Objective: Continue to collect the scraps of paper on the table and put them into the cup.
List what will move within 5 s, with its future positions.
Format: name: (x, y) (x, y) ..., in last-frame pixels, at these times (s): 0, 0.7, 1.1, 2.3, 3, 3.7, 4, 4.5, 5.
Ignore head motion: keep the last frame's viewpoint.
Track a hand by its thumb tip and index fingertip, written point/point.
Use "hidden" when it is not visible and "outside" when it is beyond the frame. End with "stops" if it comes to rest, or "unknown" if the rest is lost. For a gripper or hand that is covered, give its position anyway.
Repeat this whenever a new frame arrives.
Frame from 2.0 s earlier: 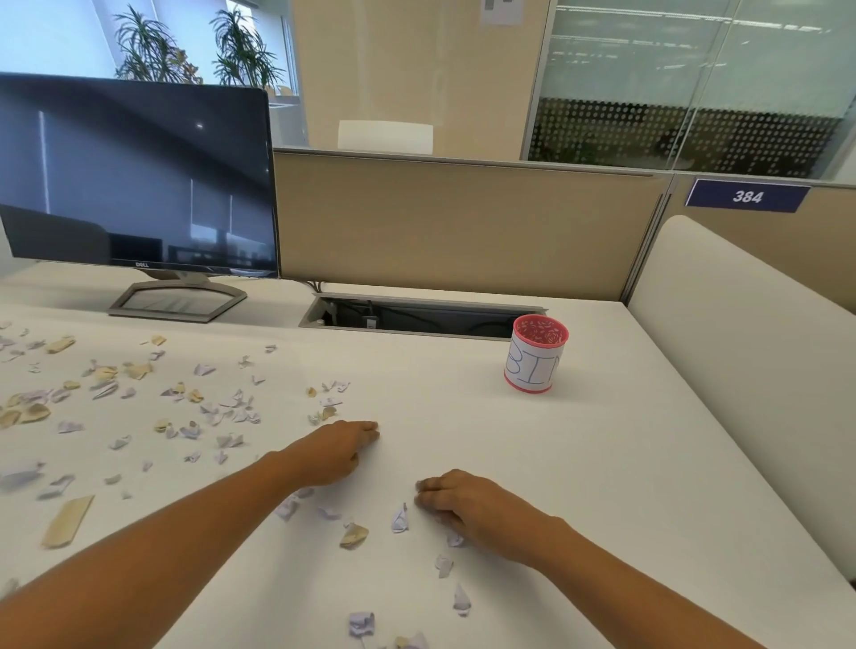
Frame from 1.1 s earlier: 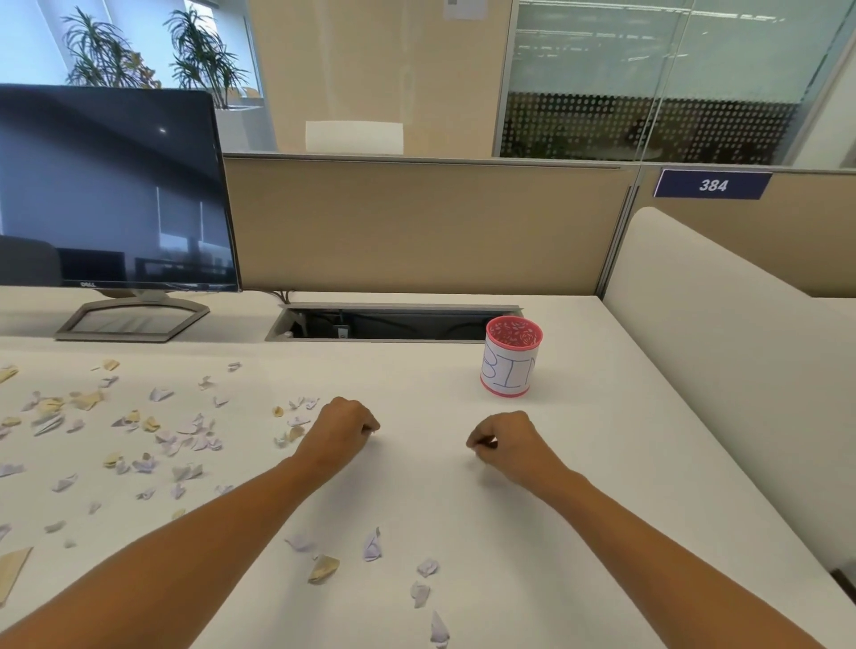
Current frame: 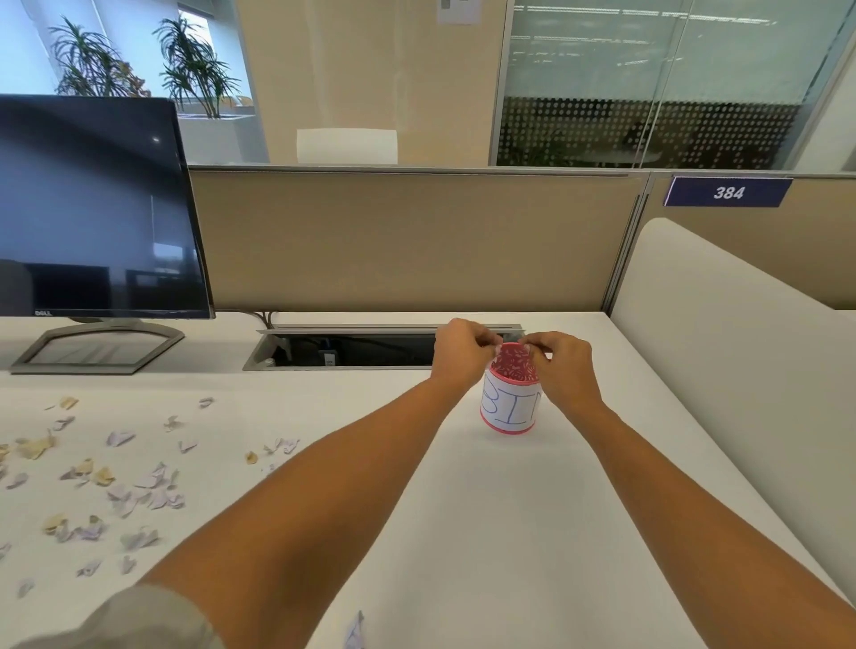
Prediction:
pointed lilac paper scrap: (354, 632) (354, 632) (354, 632) hidden hidden (390, 499) (422, 442) (472, 366) hidden
pale lilac paper scraps: outside outside outside hidden hidden (502, 447) (515, 366) hidden hidden
left hand: (498, 346)/(496, 343) (520, 329)/(521, 313) (488, 381)/(495, 376) outside/(347, 635) outside (397, 494)/(402, 484) (422, 436)/(416, 434) (474, 369)/(467, 365) (522, 343)/(514, 340)
right hand: (533, 343)/(527, 337) (550, 345)/(543, 336) (533, 393)/(531, 381) outside outside (500, 462)/(485, 452) (517, 364)/(503, 361) (534, 335)/(523, 329) (549, 360)/(540, 353)

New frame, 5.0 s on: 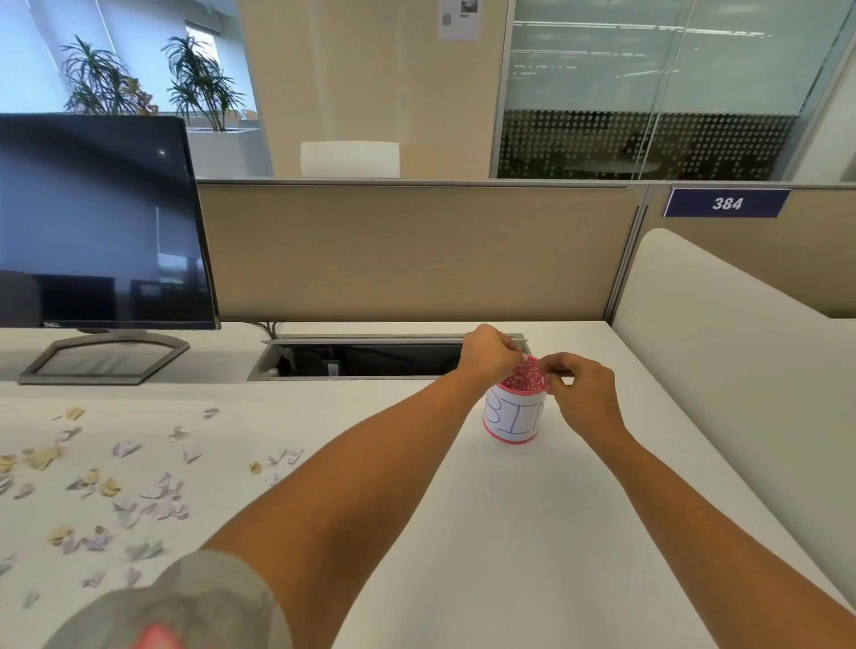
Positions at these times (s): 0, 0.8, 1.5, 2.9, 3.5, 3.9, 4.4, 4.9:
crumpled purple paper scrap: outside outside outside hidden hidden (411, 446) (467, 388) (520, 350)
bunch of purple and tan paper scraps: outside outside outside hidden (495, 544) (512, 401) hidden hidden
left hand: (524, 353)/(516, 350) (407, 513)/(406, 505) outside outside (352, 567)/(357, 544) (412, 437)/(409, 421) (470, 385)/(465, 374) (517, 348)/(517, 338)
right hand: (551, 369)/(541, 363) (486, 541)/(464, 539) outside outside (488, 552)/(489, 534) (512, 397)/(505, 386) (532, 338)/(524, 336) (553, 350)/(539, 347)

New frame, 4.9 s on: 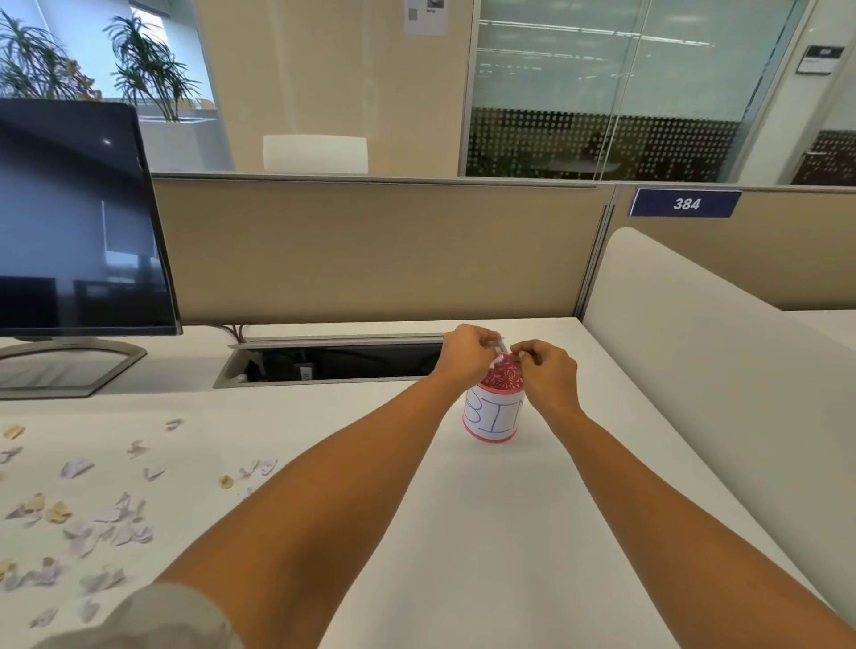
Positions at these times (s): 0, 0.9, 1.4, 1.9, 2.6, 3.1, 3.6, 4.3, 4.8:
small yellow and lilac paper scraps: (249, 475) (249, 475) (249, 475) (249, 488) (245, 504) (309, 526) (449, 419) (505, 352) hidden
left hand: (497, 348)/(496, 338) (404, 458)/(410, 448) (201, 504)/(218, 488) (214, 483)/(263, 433) (254, 489)/(264, 466) (219, 491)/(218, 510) (322, 433)/(318, 430) (475, 348)/(475, 358) (498, 344)/(489, 348)
right hand: (532, 349)/(518, 346) (451, 434)/(443, 424) (303, 536)/(295, 517) (226, 526)/(236, 475) (251, 539)/(244, 539) (320, 524)/(309, 529) (455, 420)/(441, 420) (521, 357)/(501, 341) (525, 356)/(519, 338)

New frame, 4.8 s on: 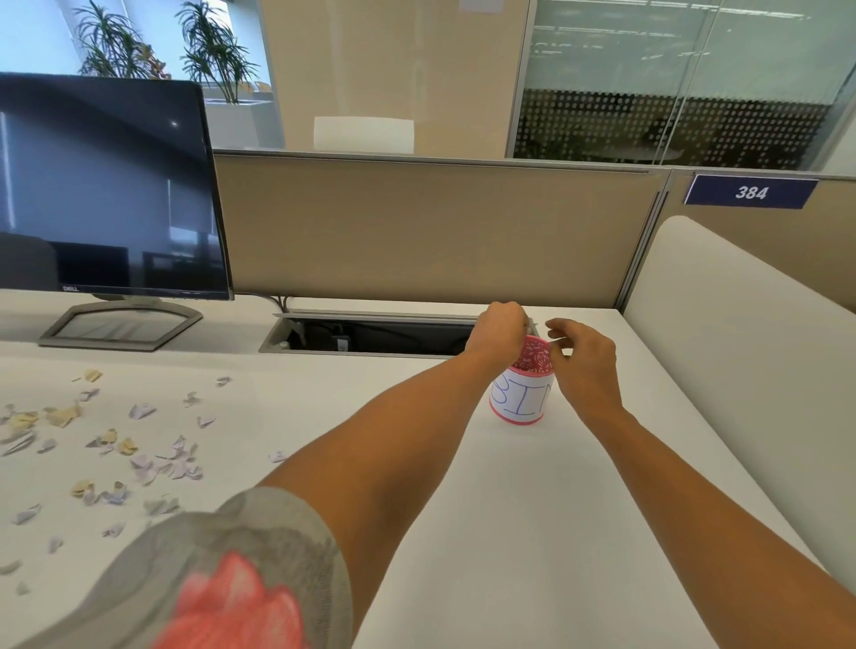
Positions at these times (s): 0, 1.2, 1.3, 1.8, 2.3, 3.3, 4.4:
bunch of lilac paper scraps: (216, 580) (216, 580) (202, 575) (218, 571) (343, 482) (533, 346) hidden
left hand: (529, 327)/(520, 331) (162, 551)/(212, 504) (159, 556)/(217, 508) (157, 558)/(181, 554) (195, 524)/(221, 514) (498, 335)/(493, 329) (439, 359)/(448, 351)
right hand: (556, 340)/(551, 322) (214, 592)/(218, 543) (200, 610)/(196, 550) (244, 592)/(231, 581) (328, 553)/(321, 557) (538, 338)/(536, 334) (487, 360)/(483, 353)

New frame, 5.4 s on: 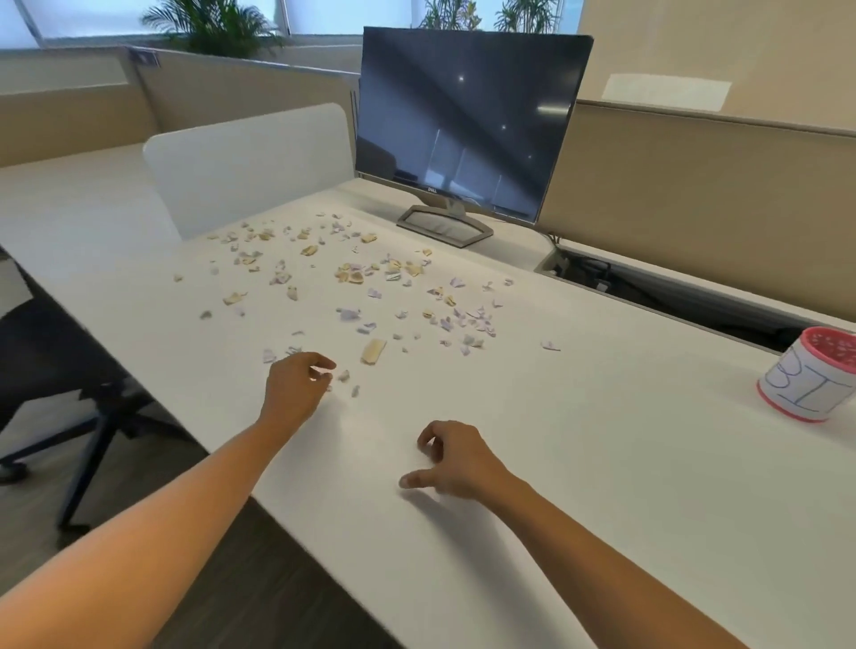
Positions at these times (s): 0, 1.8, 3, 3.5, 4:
long tan paper strip: (373, 351) (354, 375) hidden hidden hidden
small grey and tan paper scraps: (346, 381) (329, 390) hidden hidden hidden
left hand: (327, 372)/(332, 367) (313, 380)/(324, 386) (322, 392)/(340, 392) (428, 380)/(447, 383) (666, 356)/(671, 353)
right hand: (397, 481)/(419, 449) (356, 386)/(352, 393) (412, 400)/(405, 397) (537, 408)/(520, 400) (756, 378)/(746, 368)

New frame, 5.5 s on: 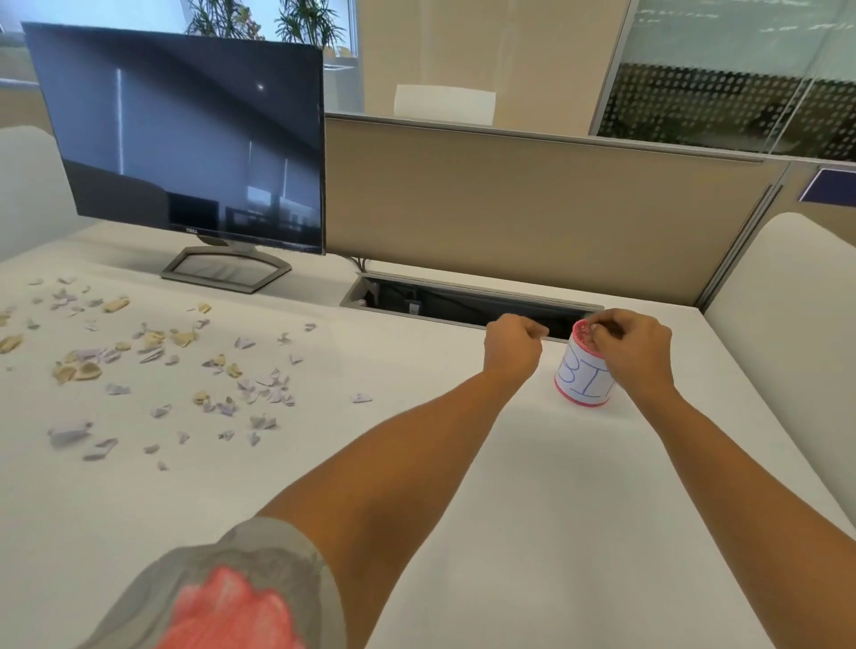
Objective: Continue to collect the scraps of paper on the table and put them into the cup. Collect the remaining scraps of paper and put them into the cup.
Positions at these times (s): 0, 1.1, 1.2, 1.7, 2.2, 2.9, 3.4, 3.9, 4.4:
tiny pale paper scraps: (261, 427) hidden hidden hidden hidden (435, 431) (524, 373) (601, 311) hidden
tiny lilac paper scraps: (281, 397) (281, 397) (276, 395) (271, 421) hidden hidden (601, 331) (614, 322) hidden
left hand: (534, 337)/(538, 330) (231, 444)/(260, 413) (230, 443)/(257, 412) (224, 452)/(247, 442) (219, 532)/(226, 520) (419, 418)/(436, 418) (522, 362)/(528, 362) (589, 312)/(598, 313) (581, 324)/(592, 321)
right hand: (598, 321)/(592, 319) (297, 412)/(314, 379) (284, 414)/(290, 379) (292, 427)/(281, 441) (344, 463)/(340, 463) (553, 401)/(540, 395) (608, 322)/(600, 317) (619, 320)/(607, 314) (635, 325)/(620, 314)

